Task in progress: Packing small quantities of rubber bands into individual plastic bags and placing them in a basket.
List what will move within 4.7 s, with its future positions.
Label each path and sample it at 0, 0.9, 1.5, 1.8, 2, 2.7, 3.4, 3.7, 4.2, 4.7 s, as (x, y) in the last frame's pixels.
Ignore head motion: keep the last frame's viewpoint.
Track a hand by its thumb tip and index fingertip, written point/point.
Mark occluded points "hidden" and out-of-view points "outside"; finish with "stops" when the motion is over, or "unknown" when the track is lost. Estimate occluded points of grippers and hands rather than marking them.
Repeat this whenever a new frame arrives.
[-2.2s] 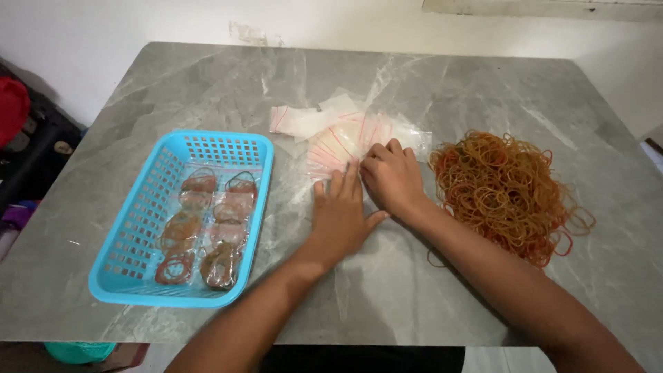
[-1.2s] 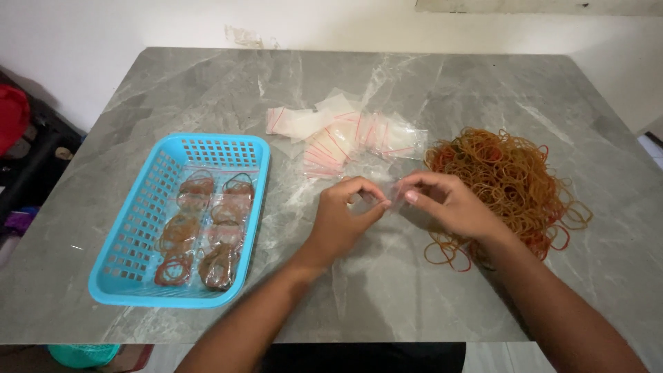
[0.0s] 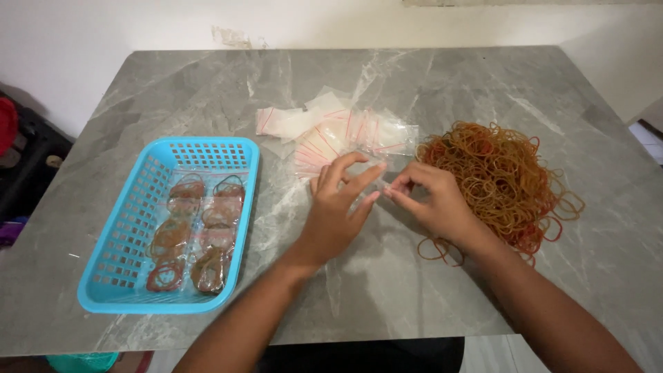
small clear zip bag: (377, 186) (380, 188) (374, 190) (373, 192) (369, 194) (371, 194) (379, 190) (377, 196) (369, 198) (364, 204)
left hand: (378, 193)/(384, 166) (376, 192)/(376, 197) (377, 196)/(375, 188) (367, 196)/(372, 187) (373, 198)/(371, 191) (369, 199)/(375, 188) (384, 223)/(387, 174) (382, 228)/(391, 177) (383, 214)/(378, 179) (388, 211)/(382, 182)
right hand: (386, 193)/(390, 191) (394, 183)/(389, 187) (384, 193)/(384, 192) (382, 198)/(380, 198) (377, 202)/(374, 194) (379, 195)/(382, 196) (391, 193)/(387, 185) (388, 199)/(386, 191) (395, 182)/(393, 175) (387, 195)/(364, 198)

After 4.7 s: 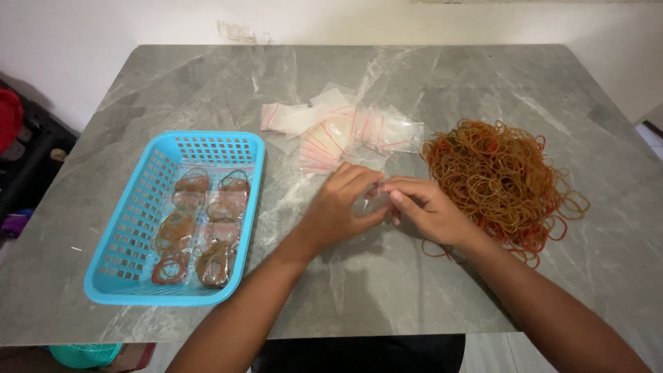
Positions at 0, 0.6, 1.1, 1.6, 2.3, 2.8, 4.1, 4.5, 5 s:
small clear zip bag: (369, 201) (369, 200) (371, 198) (374, 201) (376, 202) (371, 197) (363, 191) (351, 196) (373, 198)
left hand: (393, 208)/(387, 179) (388, 208)/(386, 175) (386, 209)/(386, 175) (385, 218)/(392, 182) (388, 222)/(392, 185) (386, 220)/(386, 178) (384, 202)/(376, 171) (375, 213)/(360, 173) (395, 218)/(379, 176)
right hand: (392, 192)/(369, 195) (398, 192)/(369, 184) (403, 189)/(370, 205) (405, 189)/(370, 203) (406, 194)/(368, 211) (411, 193)/(371, 201) (395, 197)/(376, 187) (441, 172)/(440, 167) (481, 168)/(482, 168)

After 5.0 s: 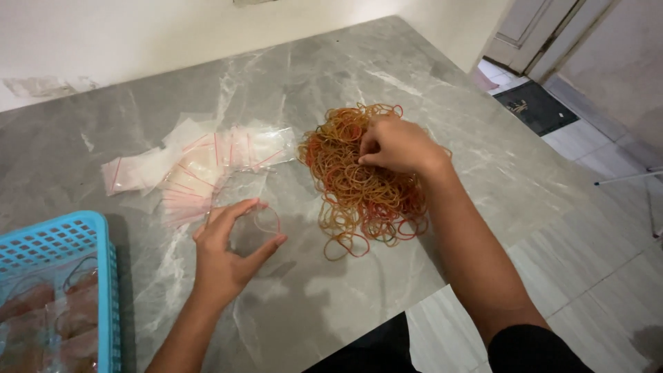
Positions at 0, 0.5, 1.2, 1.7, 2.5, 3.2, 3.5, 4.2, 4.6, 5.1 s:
red rubber band: hidden hidden (302, 181) (282, 196) (261, 218) (260, 230) (259, 233) (250, 234) (246, 235) (244, 237)
red rubber band: hidden hidden hidden hidden hidden hidden hidden (316, 184) (293, 198) (284, 205)
left hand: (285, 239)/(257, 201) (296, 238)/(270, 195) (288, 237)/(254, 199) (288, 231)/(255, 197) (285, 231)/(252, 193) (287, 232)/(249, 195) (283, 232)/(247, 195) (286, 233)/(255, 201) stops
right hand: (362, 160)/(365, 159) (375, 146)/(379, 143) (316, 168)/(316, 165) (297, 188)/(298, 184) (291, 187)/(292, 195) (338, 208)/(335, 207) (339, 201)/(343, 199) (320, 181)/(319, 179) (308, 190)/(304, 186) (299, 202)/(295, 196)

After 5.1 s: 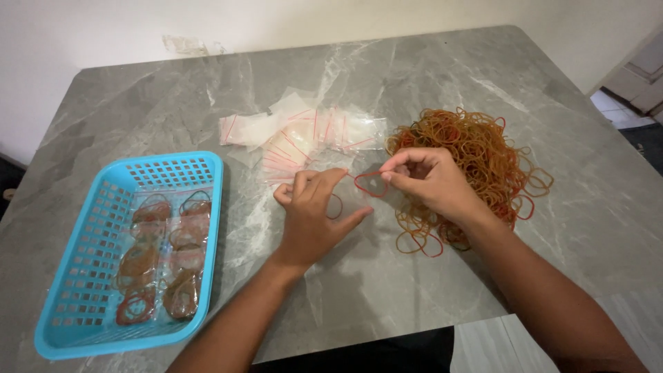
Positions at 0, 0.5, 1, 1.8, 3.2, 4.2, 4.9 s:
small clear zip bag: (345, 198) (348, 198) (349, 198) (330, 187) (346, 196) (346, 197) (330, 186)
red rubber band: (371, 184) (367, 188) (360, 191) (334, 183) (348, 197) (351, 198) (332, 187)
tan rubber band: hidden hidden hidden hidden (382, 181) (362, 193) (333, 191)
left hand: (370, 212)/(348, 173) (372, 212)/(351, 175) (372, 216)/(352, 174) (349, 190)/(321, 161) (371, 215)/(349, 172) (373, 213)/(348, 170) (357, 195)/(326, 161)
right hand: (386, 183)/(383, 177) (382, 182)/(377, 170) (371, 187)/(372, 170) (411, 194)/(405, 192) (394, 181)/(396, 178) (373, 187)/(373, 180) (401, 219)/(400, 215)

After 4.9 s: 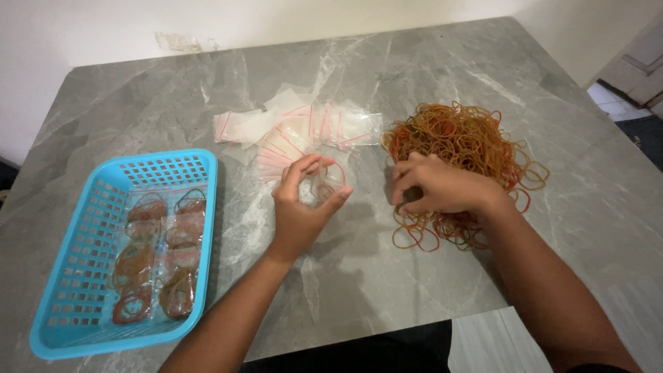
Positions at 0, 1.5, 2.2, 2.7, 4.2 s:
small clear zip bag: (325, 182) (341, 189) (337, 186) (333, 183) (344, 192)
red rubber band: (327, 183) (331, 187) (335, 186) (331, 186) (341, 191)
tan rubber band: hidden (360, 172) (348, 178) (335, 181) hidden
tan rubber band: hidden hidden hidden (405, 236) (395, 175)
left hand: (353, 190)/(321, 157) (366, 202)/(340, 165) (364, 200)/(333, 160) (357, 193)/(325, 160) (370, 206)/(342, 165)
right hand: (398, 214)/(397, 210) (370, 164)/(372, 158) (373, 171)/(373, 169) (407, 230)/(403, 218) (392, 165)/(392, 158)

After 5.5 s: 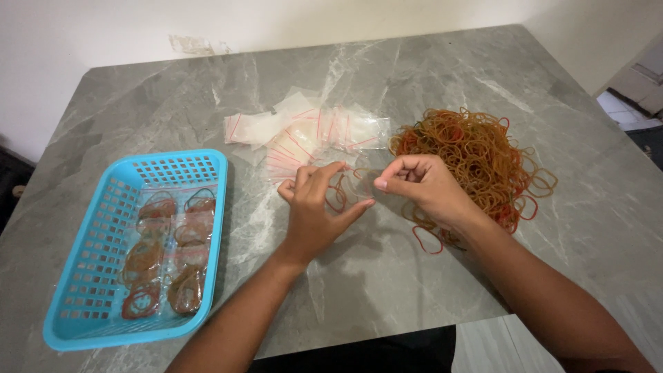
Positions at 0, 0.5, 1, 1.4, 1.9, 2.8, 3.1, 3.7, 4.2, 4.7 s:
tan rubber band: (367, 180) (368, 181) (366, 185) (367, 185) (362, 187) (360, 188) (356, 181) (340, 182) (345, 186) (347, 188)
left hand: (372, 204)/(346, 166) (375, 206)/(350, 168) (376, 207)/(353, 168) (377, 206)/(351, 168) (377, 208)/(353, 169) (377, 207)/(352, 168) (374, 205)/(343, 165) (363, 196)/(331, 161) (372, 201)/(341, 162) (372, 204)/(346, 165)
right hand: (379, 186)/(380, 183) (379, 182)/(379, 179) (375, 188)/(375, 185) (379, 185)/(380, 182) (372, 192)/(377, 190) (374, 194)/(378, 191) (378, 180)/(381, 182) (407, 183)/(412, 177) (414, 185)/(422, 180) (413, 180)/(412, 174)

